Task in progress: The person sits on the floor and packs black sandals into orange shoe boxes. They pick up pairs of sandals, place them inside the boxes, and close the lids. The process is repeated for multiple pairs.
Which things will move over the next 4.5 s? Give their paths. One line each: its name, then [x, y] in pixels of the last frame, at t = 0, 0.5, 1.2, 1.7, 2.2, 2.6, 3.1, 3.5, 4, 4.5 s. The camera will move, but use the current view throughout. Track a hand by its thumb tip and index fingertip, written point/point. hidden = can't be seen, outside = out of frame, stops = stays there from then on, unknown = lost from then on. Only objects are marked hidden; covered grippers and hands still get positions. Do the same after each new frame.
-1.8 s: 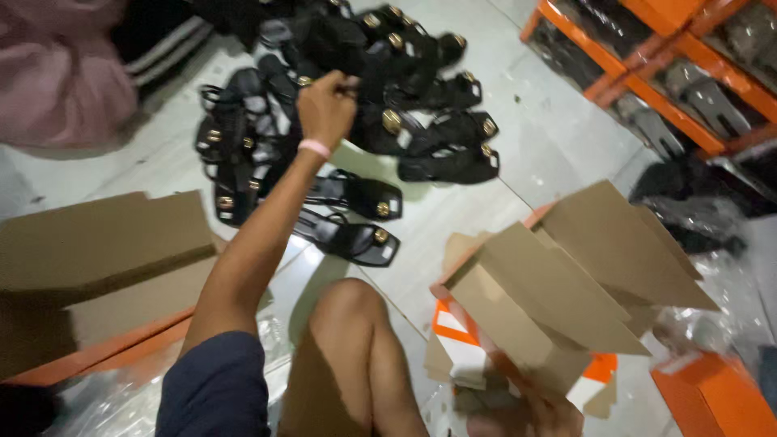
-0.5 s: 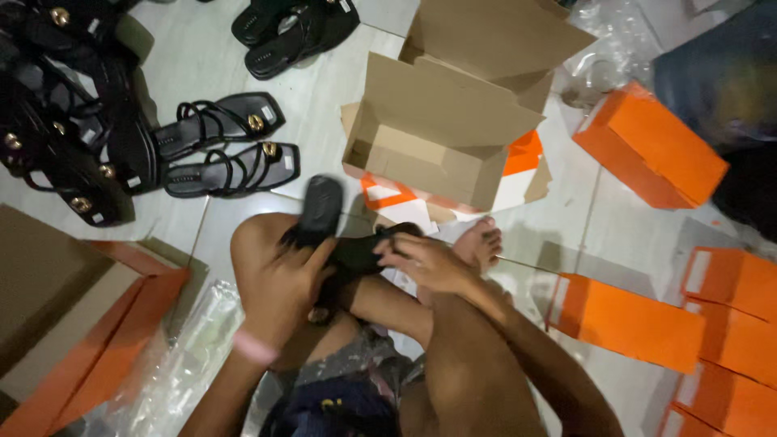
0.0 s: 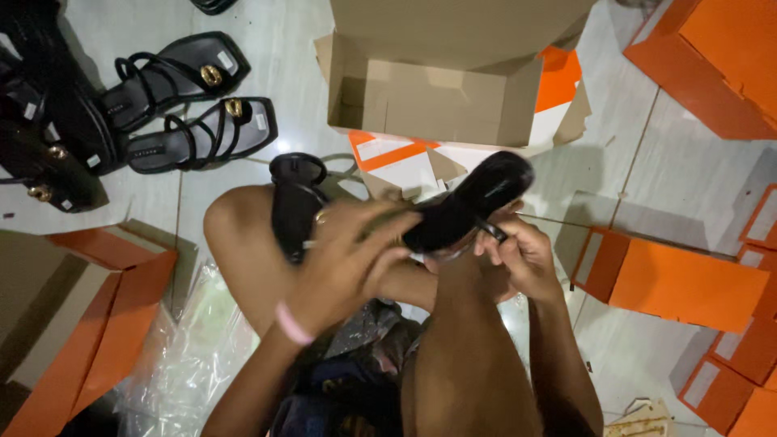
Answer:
black strappy sandal with gold ornament: [467, 206] [428, 225] [429, 228] [430, 221] [418, 233] [452, 217] [451, 239] [464, 229] [463, 203] [447, 220]
left hand: [401, 256]/[409, 218] [429, 230]/[432, 229] [428, 237]/[436, 226] [423, 259]/[434, 242] [403, 276]/[400, 269] [443, 266]/[431, 250] [405, 259]/[395, 248] [438, 258]/[435, 250] [461, 272]/[452, 258] [435, 255]/[428, 244]
right hand: [506, 247]/[483, 244] [487, 237]/[474, 234] [461, 245]/[457, 238] [453, 263]/[451, 264] [462, 290]/[465, 286] [448, 263]/[449, 258] [465, 262]/[460, 260] [470, 256]/[461, 257] [474, 263]/[471, 253] [479, 269]/[478, 254]

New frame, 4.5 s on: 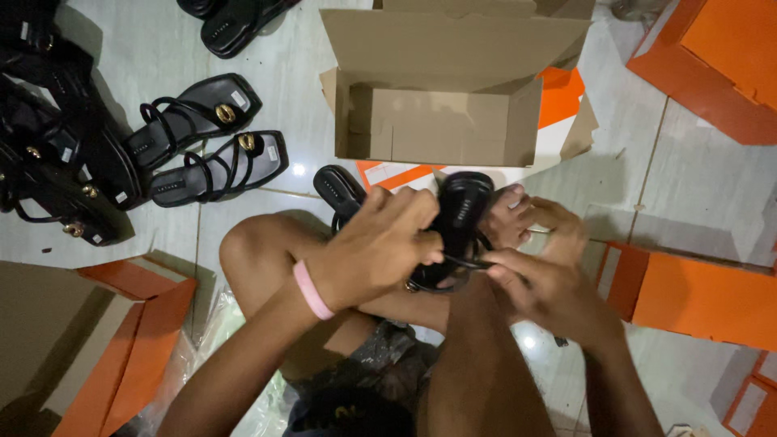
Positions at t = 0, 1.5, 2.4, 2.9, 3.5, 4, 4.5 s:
black strappy sandal with gold ornament: [452, 231] [471, 218] [500, 238] [492, 236] [483, 239] [472, 272] [458, 282]
left hand: [438, 267]/[431, 256] [448, 292]/[446, 280] [411, 249]/[423, 211] [492, 267]/[491, 256] [466, 267]/[444, 265] [469, 302]/[451, 289] [437, 295]/[429, 290]
right hand: [489, 280]/[487, 264] [482, 288]/[486, 279] [529, 226]/[523, 227] [507, 242]/[503, 235] [482, 280]/[484, 275] [481, 292]/[473, 291] [489, 301]/[479, 284]

